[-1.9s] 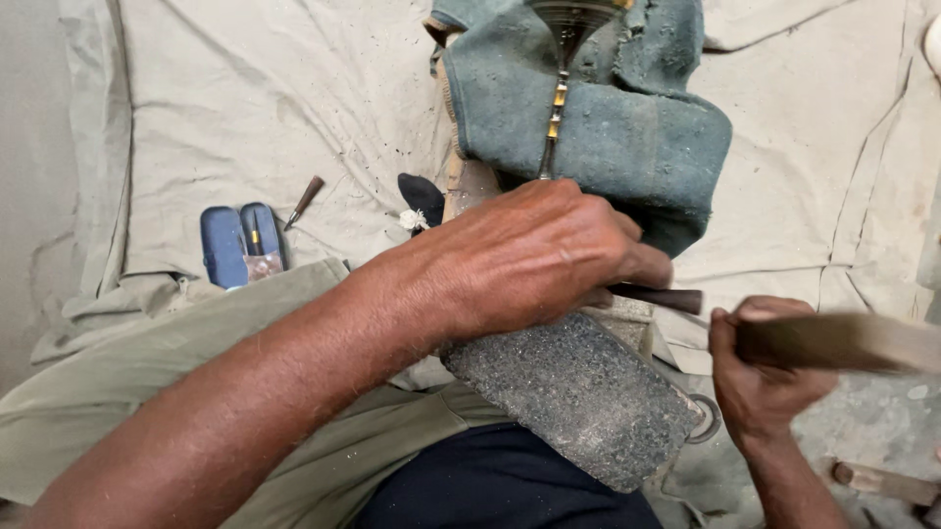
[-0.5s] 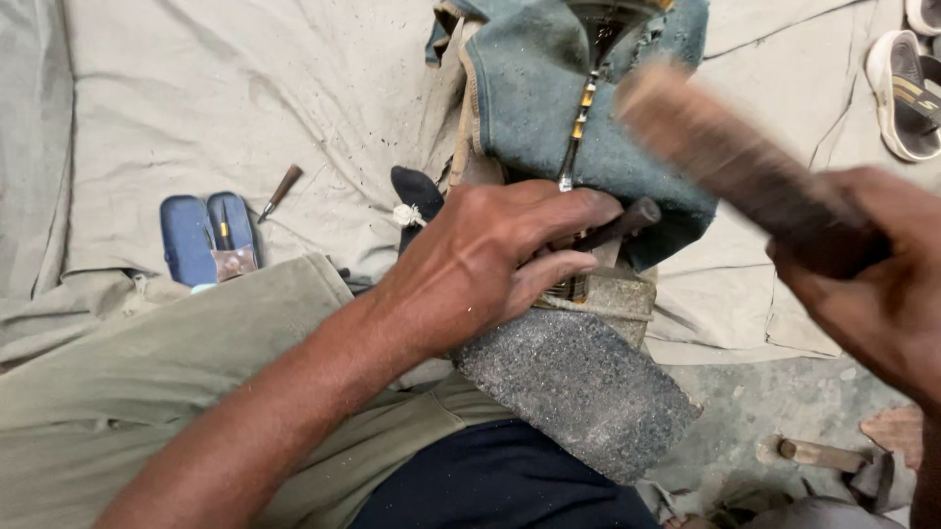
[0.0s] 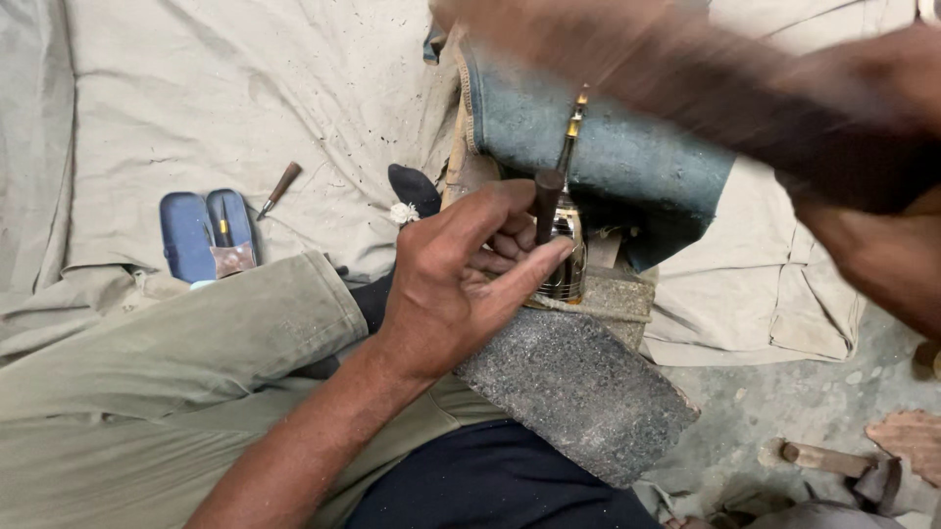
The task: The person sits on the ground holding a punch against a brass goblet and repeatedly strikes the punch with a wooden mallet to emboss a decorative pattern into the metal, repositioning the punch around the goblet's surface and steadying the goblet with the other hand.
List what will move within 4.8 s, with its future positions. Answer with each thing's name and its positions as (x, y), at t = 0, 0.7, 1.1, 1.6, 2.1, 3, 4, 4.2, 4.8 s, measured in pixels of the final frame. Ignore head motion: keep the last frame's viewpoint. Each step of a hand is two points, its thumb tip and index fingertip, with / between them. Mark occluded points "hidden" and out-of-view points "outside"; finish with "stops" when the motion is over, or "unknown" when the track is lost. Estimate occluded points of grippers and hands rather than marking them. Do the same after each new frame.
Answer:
wooden mallet stick: (706, 91) (837, 182) (817, 165) (713, 213) (710, 217) (584, 160) (603, 174) (715, 201) (796, 269)
dark metal punch: (545, 210) (611, 244) (577, 217) (575, 231) (636, 232) (487, 276) (503, 277) (497, 200) (658, 195)
brass goblet: (566, 154) (566, 154) (566, 154) (566, 154) (566, 154) (561, 180) (560, 156) (571, 128) (571, 128)
left hand: (557, 253)/(539, 196) (585, 279)/(600, 225) (578, 257)/(575, 197) (580, 258)/(573, 209) (606, 270)/(619, 222) (490, 293)/(495, 251) (492, 303)/(501, 271) (524, 252)/(516, 209) (628, 224)/(663, 185)
right hand: (797, 174)/(801, 135) (770, 281)/(790, 257) (738, 271)/(768, 254) (761, 273)/(786, 229) (743, 299)/(758, 262) (577, 283)/(600, 208) (564, 275)/(588, 192) (638, 267)/(665, 235) (677, 320)/(707, 298)

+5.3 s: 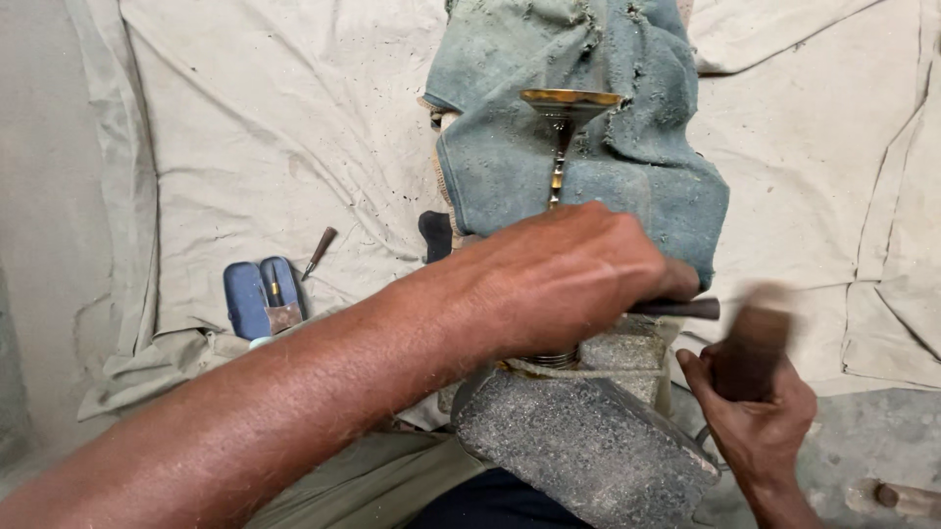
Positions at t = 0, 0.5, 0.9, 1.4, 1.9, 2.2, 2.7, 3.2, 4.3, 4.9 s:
wooden mallet stick: (754, 345) (843, 371) (793, 221) (692, 177) (665, 187) outside (842, 308) (738, 349) (701, 161) (734, 118)
dark metal punch: (665, 307) (661, 311) (615, 254) (555, 243) (522, 259) (619, 254) (657, 289) (652, 338) (555, 262) (537, 286)
left hand: (640, 290)/(677, 292) (639, 292)/(649, 301) (598, 296)/(618, 243) (565, 287)/(544, 233) (556, 284)/(520, 266) (608, 296)/(618, 237) (609, 284)/(648, 270) (624, 305)/(665, 313) (563, 306)/(548, 256) (562, 313)/(532, 276)
right hand: (690, 362)/(716, 361) (743, 349)/(774, 345) (764, 321)/(795, 238) (762, 230)/(711, 166) (736, 230)/(727, 112) (808, 242)/(919, 125) (738, 356)/(753, 346) (707, 370)/(742, 367) (733, 247)/(706, 164) (774, 238)/(769, 152)

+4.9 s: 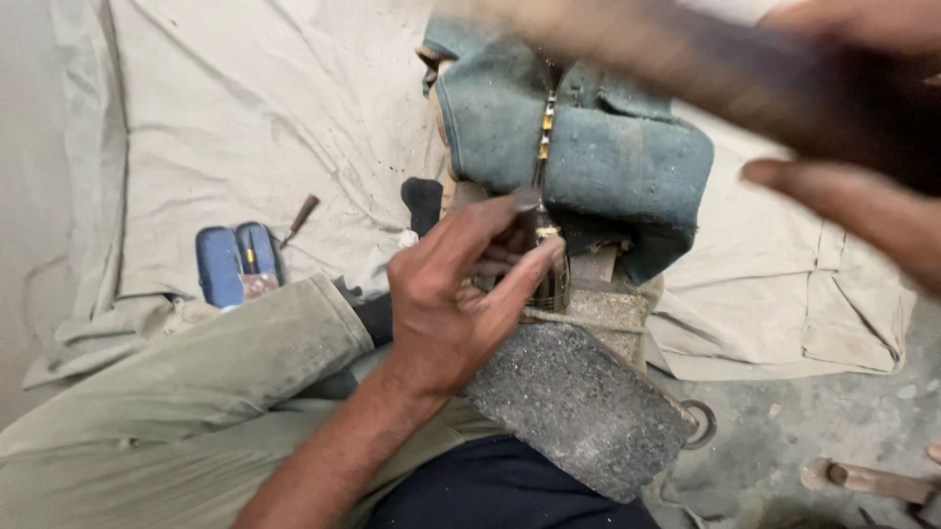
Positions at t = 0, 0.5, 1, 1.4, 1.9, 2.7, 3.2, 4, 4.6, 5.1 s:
wooden mallet stick: (720, 66) (840, 162) (814, 287) (793, 363) (746, 306) (692, 112) (639, 203) (689, 181) (710, 291) (709, 339)
dark metal punch: (529, 223) (589, 201) (638, 260) (637, 306) (625, 285) (520, 231) (507, 250) (582, 219) (643, 260) (635, 309)
left hand: (553, 252)/(525, 213) (583, 252)/(584, 186) (596, 263)/(639, 240) (612, 268)/(630, 283) (584, 288)/(634, 267) (545, 258)/(515, 221) (531, 260)/(497, 246) (575, 261)/(573, 203) (587, 277)/(621, 247) (609, 282)/(635, 284)
right hand: (753, 184)/(751, 98) (752, 238)/(784, 191) (701, 314)/(719, 310) (701, 322)/(730, 320) (706, 340)/(740, 330) (698, 190)/(685, 89) (747, 236)/(724, 147) (740, 266)/(750, 224) (681, 359)/(704, 343) (661, 341)/(685, 334)

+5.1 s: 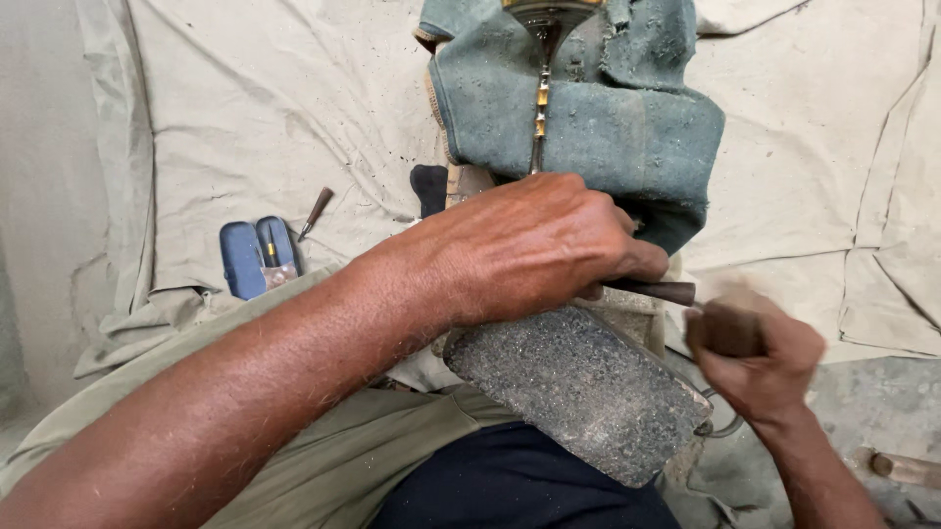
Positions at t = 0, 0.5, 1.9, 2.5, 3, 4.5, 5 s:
wooden mallet stick: (731, 320) (748, 355) (720, 192) (717, 152) (752, 221) (725, 169) (713, 151)
dark metal punch: (644, 288) (651, 320) (536, 226) (561, 221) (619, 218) (541, 218) (563, 217)
left hand: (616, 261)/(645, 263) (620, 283)/(652, 294) (556, 251)/(529, 217) (569, 248)/(553, 212) (595, 260)/(602, 211) (553, 250)/(539, 206) (570, 250)/(555, 199)
right hand: (680, 324)/(705, 315) (700, 307)/(723, 314) (801, 236)/(803, 151) (767, 242)/(784, 187) (761, 321)/(793, 300) (785, 213)/(803, 186) (762, 228)/(771, 166)

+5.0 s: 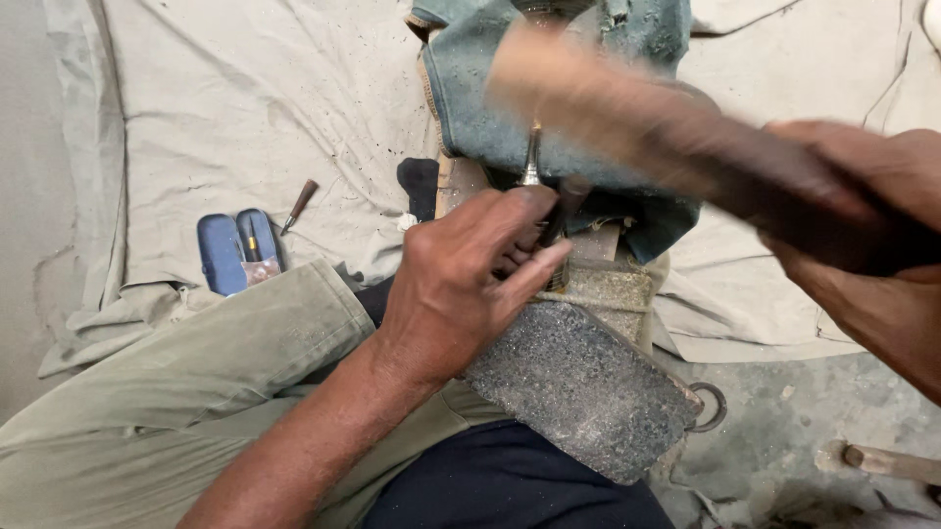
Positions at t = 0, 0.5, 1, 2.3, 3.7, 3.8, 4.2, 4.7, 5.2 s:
wooden mallet stick: (706, 151) (604, 133) (525, 134) (772, 146) (814, 304) (790, 317) (848, 265) (719, 106) (707, 103)
dark metal punch: (559, 215) (494, 288) (499, 255) (617, 159) (649, 246) (646, 256) (583, 150) (576, 145) (557, 156)
brass goblet: (532, 151) (533, 150) (526, 168) (536, 117) stops
left hand: (565, 248)/(551, 197) (495, 302)/(498, 263) (484, 287)/(488, 253) (594, 214)/(618, 149) (615, 233)/(640, 226) (629, 220)/(653, 237) (577, 202)/(602, 139) (568, 198)/(573, 128) (560, 207)/(547, 150)
right hand: (752, 229)/(761, 167) (576, 258)/(595, 178) (535, 255)/(570, 205) (724, 248)/(740, 205) (708, 287)/(731, 279) (715, 284)/(742, 279) (721, 272)/(744, 264) (817, 141)/(797, 88) (787, 138)/(775, 66)

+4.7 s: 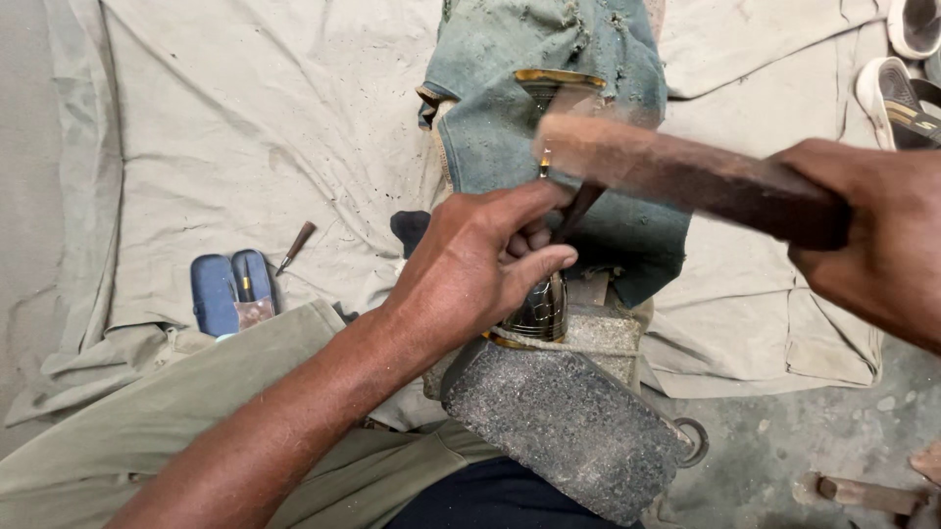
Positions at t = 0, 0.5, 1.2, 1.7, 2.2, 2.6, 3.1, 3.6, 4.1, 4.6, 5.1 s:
wooden mallet stick: (694, 179) (683, 176) (825, 335) (827, 323) (656, 52) (537, 143) (629, 147) (849, 215) (858, 376) (877, 198) (599, 156)
dark metal punch: (575, 213) (559, 223) (628, 283) (520, 207) (489, 218) (479, 233) (527, 225) (603, 259) (625, 329) (507, 237) (505, 234)
left hand: (568, 259)/(572, 199) (561, 267)/(550, 218) (598, 309)/(642, 265) (543, 251)/(542, 199) (520, 246)/(497, 222) (517, 253)/(484, 257) (548, 271)/(523, 223) (587, 292)/(602, 257) (603, 302)/(622, 308) (537, 278)/(510, 251) (530, 274)/(505, 237)
right hand: (777, 213)/(758, 169) (752, 209)/(739, 150) (712, 329)/(738, 324) (727, 318)/(769, 304) (727, 135)/(684, 54) (684, 141)/(623, 89) (749, 189)/(717, 130) (762, 303)/(779, 286) (730, 330)/(742, 337) (753, 278)/(780, 255) (731, 152)/(684, 99)

